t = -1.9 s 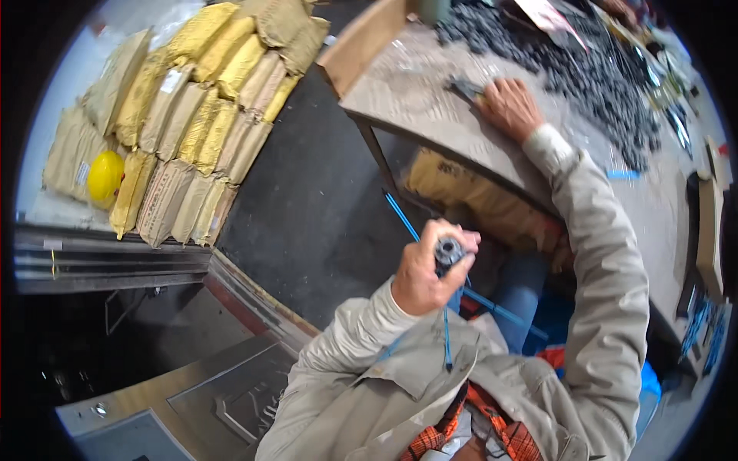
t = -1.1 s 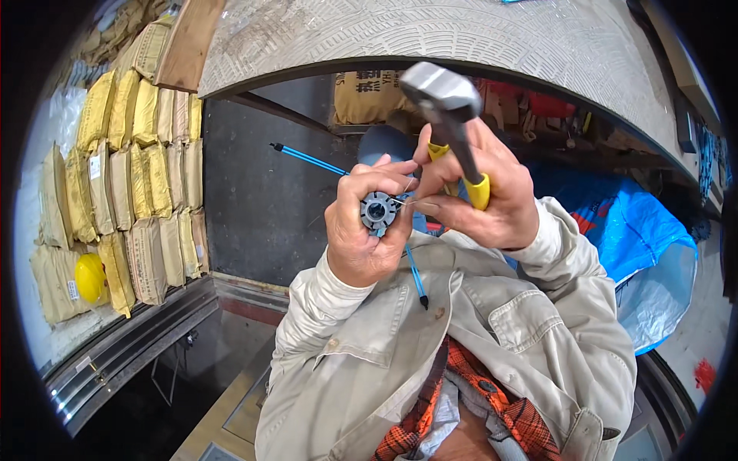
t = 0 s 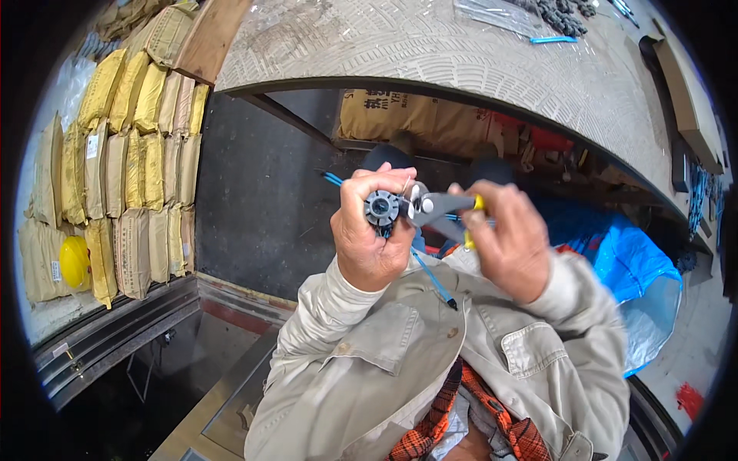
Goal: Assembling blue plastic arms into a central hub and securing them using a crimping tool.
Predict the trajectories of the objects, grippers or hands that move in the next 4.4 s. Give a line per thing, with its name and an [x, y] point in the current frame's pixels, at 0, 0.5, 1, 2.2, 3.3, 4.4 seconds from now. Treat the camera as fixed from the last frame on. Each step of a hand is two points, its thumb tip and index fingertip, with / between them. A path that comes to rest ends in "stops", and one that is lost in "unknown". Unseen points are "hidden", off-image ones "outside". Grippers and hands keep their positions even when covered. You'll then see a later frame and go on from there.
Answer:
blue rib assembly with gray hub: [384, 211] [387, 209] [378, 209] [391, 239] [379, 230] [369, 212]
yellow-handled crimping pliers: [454, 213] [487, 166] [455, 173] [467, 242] [460, 241] [453, 206]
left hand: [413, 213]/[396, 190] [413, 211]/[398, 189] [400, 212]/[386, 179] [434, 286]/[436, 215] [432, 277]/[431, 213] [419, 263]/[412, 190]
right hand: [478, 220]/[468, 200] [471, 124]/[465, 127] [455, 151]/[461, 136] [508, 240]/[487, 211] [496, 257]/[484, 222] [487, 197]/[477, 192]

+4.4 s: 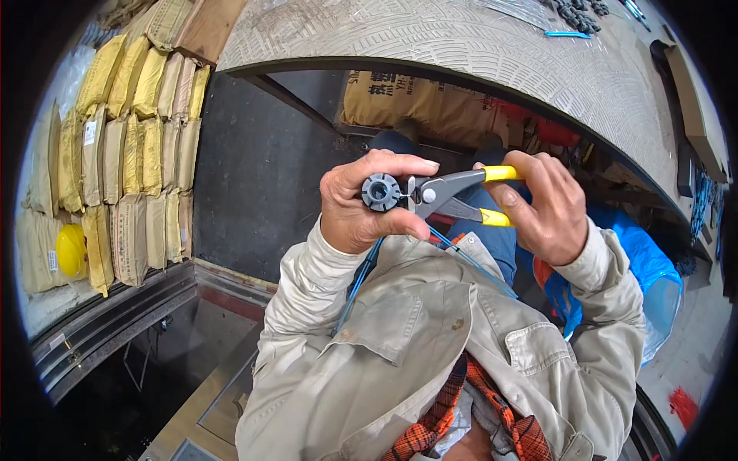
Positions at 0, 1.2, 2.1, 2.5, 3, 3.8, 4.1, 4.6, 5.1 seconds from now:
blue rib assembly with gray hub: [382, 196] [385, 203] [378, 229] [382, 224] [359, 207] [361, 206] [361, 202] [351, 202] [372, 243]
yellow-handled crimping pliers: [467, 195] [450, 246] [494, 145] [471, 188] [456, 195] [457, 165] [472, 156] [452, 160] [465, 249]
left hand: [432, 253]/[429, 174] [409, 273]/[432, 172] [422, 223]/[408, 200] [426, 224]/[409, 206] [406, 208]/[389, 185] [406, 208]/[392, 186] [406, 203]/[392, 183] [398, 197]/[382, 182] [416, 291]/[418, 211]
right hand: [502, 187]/[494, 181] [487, 261]/[489, 292] [445, 206]/[439, 191] [430, 225]/[427, 216] [486, 183]/[475, 165] [454, 151]/[453, 141] [447, 119]/[454, 112] [447, 137]/[444, 126] [514, 286]/[478, 270]

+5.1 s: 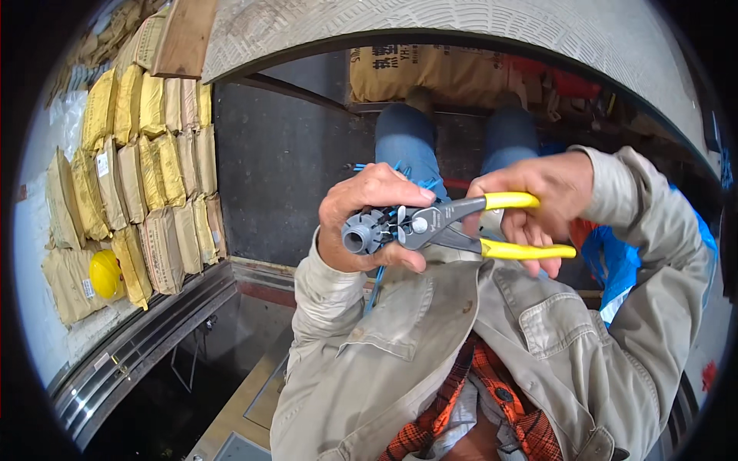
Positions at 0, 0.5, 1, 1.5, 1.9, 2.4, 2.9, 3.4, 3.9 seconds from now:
blue rib assembly with gray hub: [374, 229] [373, 218] [368, 206] [376, 206] [377, 191] [378, 186] [376, 180] [369, 195] [368, 199]
yellow-handled crimping pliers: [476, 226] [477, 226] [474, 218] [484, 212] [479, 178] [477, 163] [476, 154] [472, 172] [460, 186]
left hand: [428, 276]/[419, 190] [425, 268]/[423, 193] [421, 262]/[415, 179] [420, 260]/[425, 189] [434, 239]/[419, 166] [446, 217]/[411, 154] [447, 212]/[415, 148] [427, 227]/[396, 152] [414, 249]/[385, 173]
right hand: [533, 265]/[493, 248] [552, 275]/[498, 241] [540, 231]/[497, 206] [542, 191]/[488, 222] [548, 207]/[521, 177] [525, 159]/[519, 138] [507, 155]/[529, 145] [511, 203]/[522, 176] [499, 216]/[491, 191]

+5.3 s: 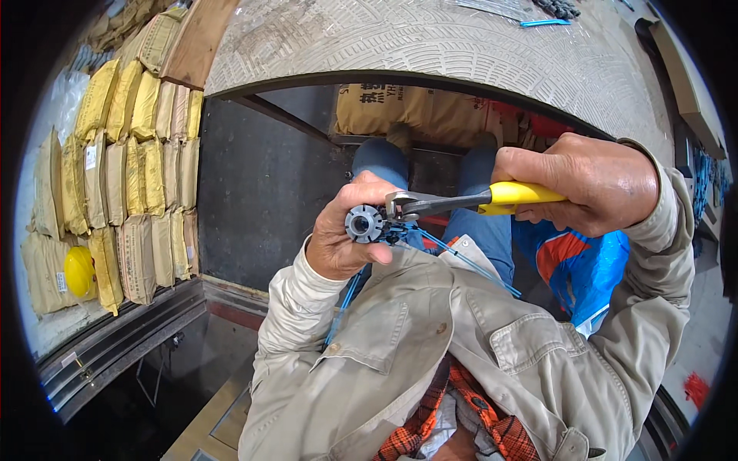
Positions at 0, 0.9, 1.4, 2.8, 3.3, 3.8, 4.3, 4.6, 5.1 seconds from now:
blue rib assembly with gray hub: [374, 226] [366, 234] [314, 197] [376, 239] [388, 274] [414, 257] [402, 239] [413, 236] [388, 234]
yellow-handled crimping pliers: [479, 201] [467, 209] [476, 70] [527, 65] stops
left hand: [391, 277]/[397, 196] [391, 283]/[387, 194] [231, 205]/[249, 136] [354, 223]/[354, 183] [398, 284]/[385, 256] [411, 259]/[399, 249] [406, 249]/[397, 233] [419, 239]/[419, 202] [376, 245]/[392, 220]
right hand: [534, 213]/[514, 195] [523, 221]/[504, 205] [503, 97]/[501, 67] [381, 241]/[382, 235] [394, 257]/[394, 254] [425, 242]/[428, 241] [409, 196]/[419, 195] [424, 209]/[435, 194] [479, 226]/[415, 128]

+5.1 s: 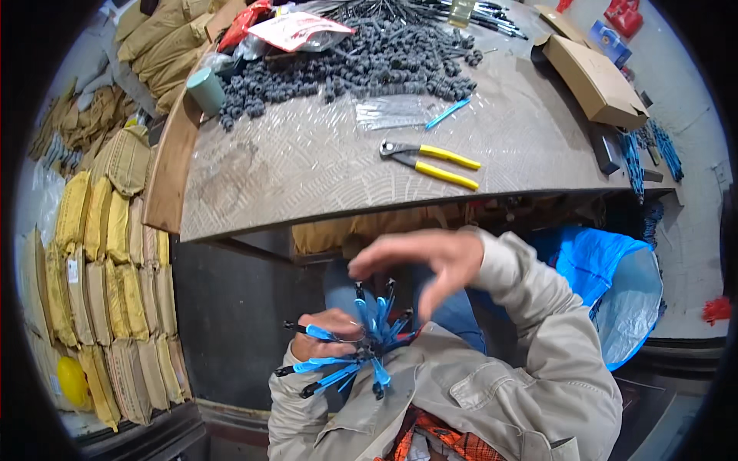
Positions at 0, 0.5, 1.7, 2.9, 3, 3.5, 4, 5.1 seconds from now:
blue rib assembly with gray hub: [361, 343] [361, 340] [388, 368] [394, 363] [395, 362] [391, 355] [383, 355] [378, 362]
gray notched hub piece: hidden [362, 51] [385, 349] [394, 351] [393, 352] [391, 338] [381, 338] [375, 348]
left hand: [354, 354]/[361, 332] [357, 348]/[362, 324] [391, 366]/[394, 345] [394, 367]/[393, 344] [394, 364]/[392, 340] [397, 354]/[386, 337] [386, 365]/[371, 352] [382, 369]/[373, 341]
right hand: [424, 324]/[359, 265] [370, 44]/[377, 43] [399, 327]/[389, 333] [405, 354]/[398, 338] [403, 351]/[397, 336] [398, 335]/[392, 331] [391, 336]/[380, 330] [386, 357]/[378, 328]

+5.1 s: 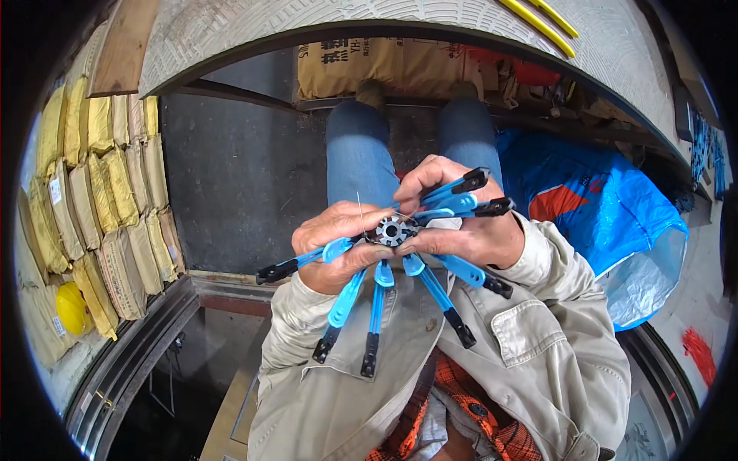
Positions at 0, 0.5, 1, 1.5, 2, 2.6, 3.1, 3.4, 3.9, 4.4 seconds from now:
blue rib assembly with gray hub: [394, 254] [412, 267] [413, 273] [405, 275] [379, 185] [404, 201] [383, 239] [397, 259] [394, 252] [393, 244]
gray notched hub piece: [392, 232] [417, 254] [422, 261] [411, 264] [378, 168] [403, 198] [378, 238] [396, 255] [389, 247] [387, 242]
left hand: [397, 261]/[390, 220] [394, 269]/[390, 239] [397, 260]/[395, 243] [394, 258]/[388, 249] [292, 249]/[264, 212] [392, 222]/[390, 187] [399, 274]/[394, 224] [415, 290]/[407, 240] [423, 266]/[404, 228] [423, 245]/[407, 223]
right hand: [409, 249]/[403, 202] [428, 276]/[419, 244] [432, 285]/[423, 252] [421, 286]/[413, 250] [383, 210]/[381, 168] [394, 224]/[413, 192] [440, 256]/[434, 231] [412, 266]/[411, 256] [409, 252]/[414, 247] [413, 240]/[420, 232]

